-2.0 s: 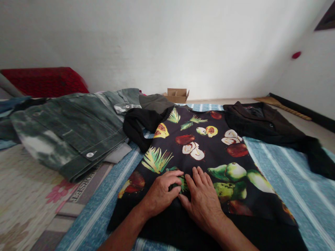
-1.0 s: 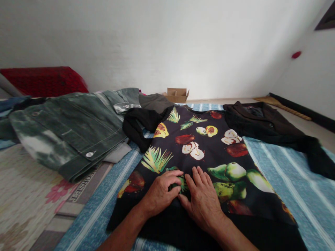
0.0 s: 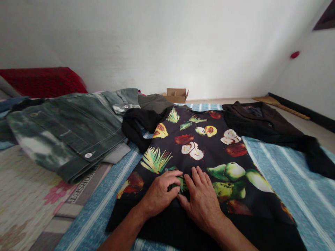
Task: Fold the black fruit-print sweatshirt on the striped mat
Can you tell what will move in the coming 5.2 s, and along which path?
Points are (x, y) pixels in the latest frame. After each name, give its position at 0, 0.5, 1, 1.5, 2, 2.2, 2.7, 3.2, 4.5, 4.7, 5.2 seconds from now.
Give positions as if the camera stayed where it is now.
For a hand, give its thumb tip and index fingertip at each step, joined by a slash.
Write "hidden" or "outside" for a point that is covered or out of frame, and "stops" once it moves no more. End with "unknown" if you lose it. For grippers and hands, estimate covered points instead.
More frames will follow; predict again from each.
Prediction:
left hand: (177, 188)/(183, 189) (178, 188)/(182, 189) (177, 188)/(182, 190) (177, 189)/(182, 190) (177, 188)/(182, 190) (176, 188)/(181, 189) (176, 188)/(181, 188) (175, 187)/(181, 189) (193, 159)/(197, 149) (193, 160)/(196, 150) (194, 162)/(192, 148)

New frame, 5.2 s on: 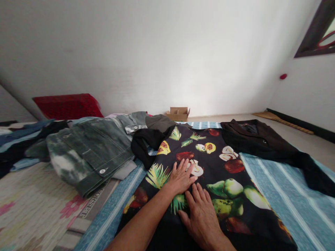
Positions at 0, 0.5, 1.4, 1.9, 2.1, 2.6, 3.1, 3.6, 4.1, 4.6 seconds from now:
left hand: (196, 178)/(194, 164) (190, 170)/(181, 159) (179, 163)/(168, 157) (178, 167)/(168, 159) (176, 167)/(168, 159) (174, 169)/(166, 161) (173, 176)/(166, 165) (174, 181)/(165, 168) (172, 179)/(166, 166) (207, 170)/(206, 161)
right hand: (180, 212)/(184, 192) (179, 212)/(185, 193) (181, 214)/(185, 195) (181, 213)/(186, 195) (180, 211)/(185, 194) (178, 211)/(184, 192) (180, 211)/(185, 193) (183, 211)/(186, 193) (204, 203)/(205, 186) (255, 195)/(258, 186)

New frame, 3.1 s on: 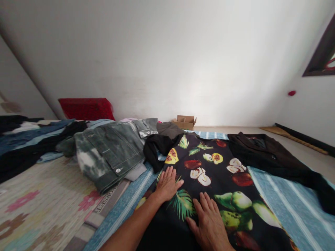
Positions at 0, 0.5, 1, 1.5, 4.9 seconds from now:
black fruit-print sweatshirt: (204, 190) (204, 190) (204, 190) (204, 190) (196, 185)
left hand: (182, 181)/(175, 170) (182, 187)/(174, 173) (181, 185)/(175, 171) (216, 178)/(214, 170) (208, 142)/(209, 143)
right hand: (188, 217)/(193, 200) (191, 217)/(194, 200) (213, 212)/(214, 195) (265, 210)/(269, 202) (219, 221)/(218, 215)

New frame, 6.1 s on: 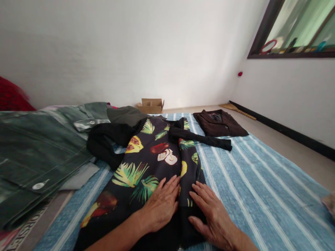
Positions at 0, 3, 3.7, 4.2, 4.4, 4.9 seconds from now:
left hand: (177, 204)/(185, 188) (173, 134)/(172, 132) (171, 134)/(170, 131) (170, 137)/(169, 128) (170, 137)/(169, 129) (191, 154)/(187, 146)
right hand: (192, 218)/(188, 195) (183, 210)/(175, 204) (178, 218)/(176, 202) unknown

